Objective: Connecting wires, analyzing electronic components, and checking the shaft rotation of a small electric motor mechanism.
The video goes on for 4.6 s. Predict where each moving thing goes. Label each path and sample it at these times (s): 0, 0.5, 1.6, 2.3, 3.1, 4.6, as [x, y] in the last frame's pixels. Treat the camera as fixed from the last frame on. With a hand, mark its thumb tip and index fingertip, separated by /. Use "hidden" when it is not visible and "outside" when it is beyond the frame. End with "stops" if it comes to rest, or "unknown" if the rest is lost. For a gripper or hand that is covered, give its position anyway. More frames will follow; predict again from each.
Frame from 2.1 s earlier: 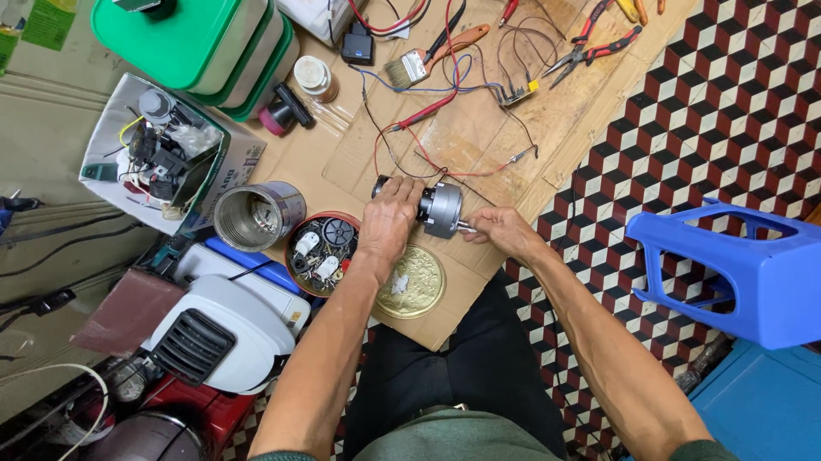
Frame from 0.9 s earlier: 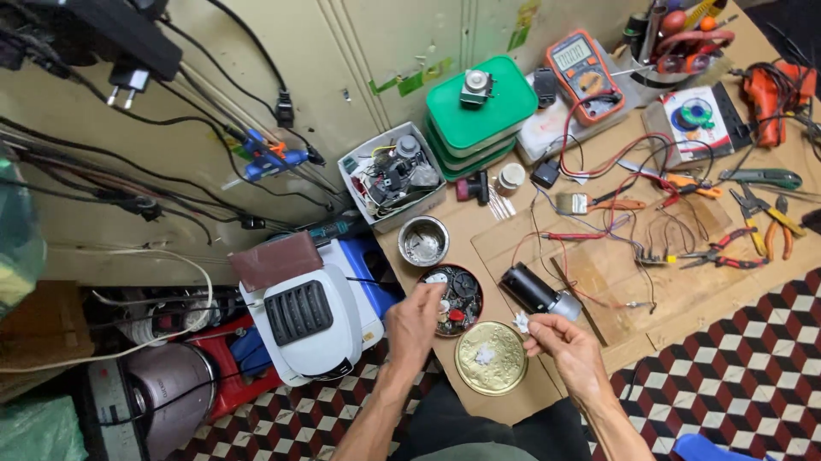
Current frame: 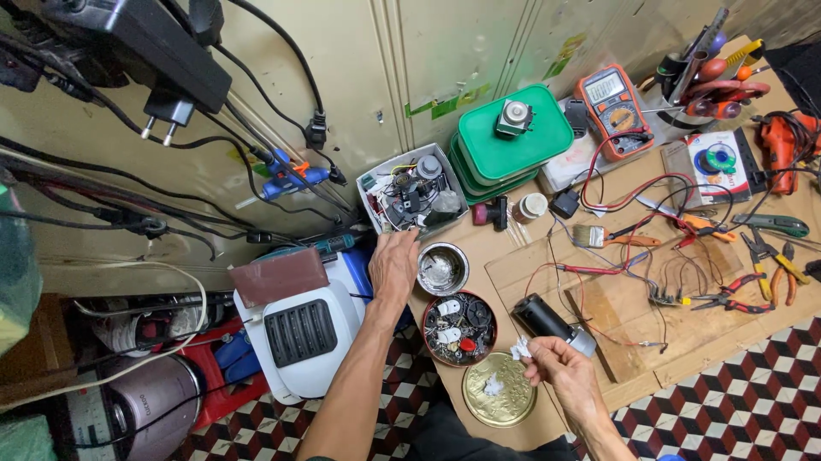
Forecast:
black and silver gear motor: [549, 324] [549, 324] [549, 324] [549, 324] [549, 324] [584, 350]
crumpled white tissue: [520, 348] [511, 336] [503, 251] stops
left hand: [418, 245]/[415, 230] [390, 241]/[384, 227] [384, 216]/[383, 197] [376, 213]/[382, 197] [386, 254]/[385, 216] [570, 348]/[593, 326]
right hand: [534, 347]/[526, 351] [519, 322]/[516, 326] [540, 355]/[543, 336] [548, 382]/[551, 363] [555, 397]/[555, 378] [617, 397]/[612, 389]

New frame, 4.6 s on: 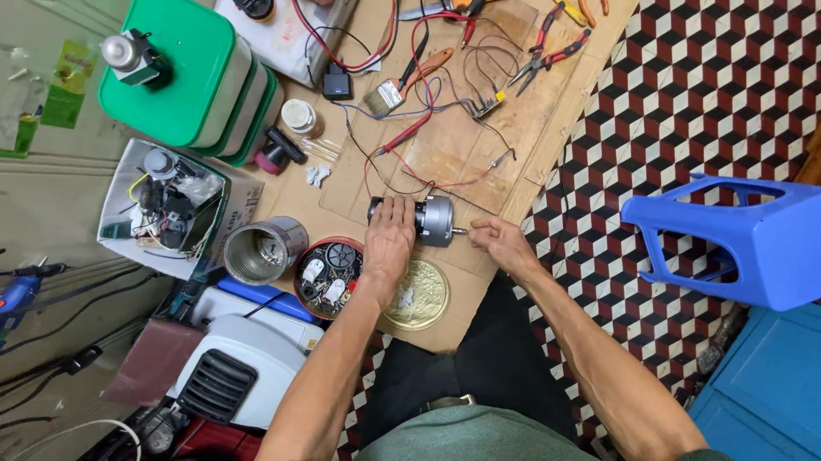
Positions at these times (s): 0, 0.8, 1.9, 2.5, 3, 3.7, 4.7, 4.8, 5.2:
black and silver gear motor: [418, 219] [423, 217] [422, 218] [423, 220] [423, 218] [393, 226] stops
left hand: [402, 229]/[407, 195] [410, 223]/[409, 193] [410, 221]/[409, 194] [411, 224]/[411, 195] [409, 223]/[406, 196] [350, 307]/[347, 289] [279, 312]/[292, 299] [275, 307]/[295, 299] [322, 298]/[330, 281]
right hand: [473, 234]/[471, 227] [469, 232]/[468, 230] [465, 234]/[461, 229] [465, 236]/[461, 230] [482, 236]/[481, 237] [447, 271]/[439, 261] [384, 303]/[389, 314] [380, 299]/[390, 314] [394, 291]/[397, 297]

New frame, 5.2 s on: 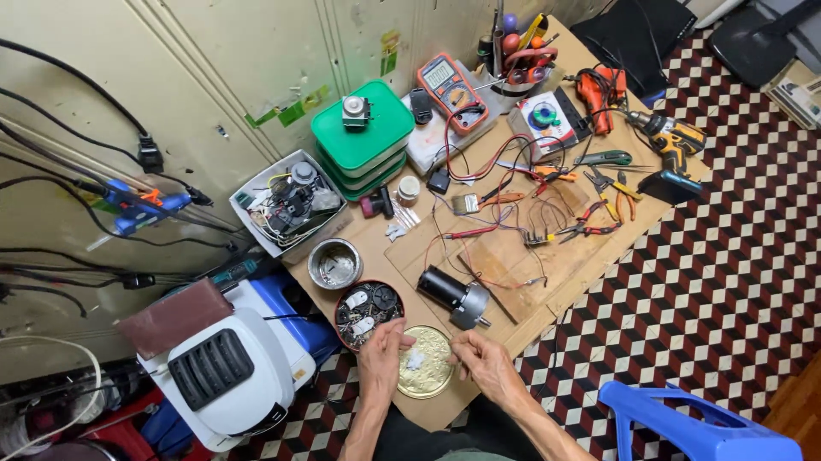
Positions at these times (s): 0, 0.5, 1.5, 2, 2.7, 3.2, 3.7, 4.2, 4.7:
black and silver gear motor: [453, 296] [453, 296] [453, 296] [453, 296] [453, 296] [453, 296] [453, 296] [456, 316] [455, 319]
orange-handled metal file: [536, 172] [536, 172] [536, 172] [538, 184] [617, 209] [605, 308] [526, 339] [545, 346] [542, 344]
left hand: [396, 327]/[401, 321] [456, 374]/[471, 380] [431, 351]/[427, 345] [444, 413]/[433, 413] [507, 355]/[501, 352] [601, 307]/[595, 304] [538, 371]/[536, 386] [446, 329]/[452, 305] [445, 314]/[456, 292]
right hand: [457, 344]/[453, 352] [537, 358]/[521, 359] [611, 221]/[601, 228] [568, 195]/[563, 199] [647, 230]/[639, 233] [638, 328]/[623, 330] [517, 341]/[508, 346] [504, 334]/[509, 343] [497, 339]/[501, 343]

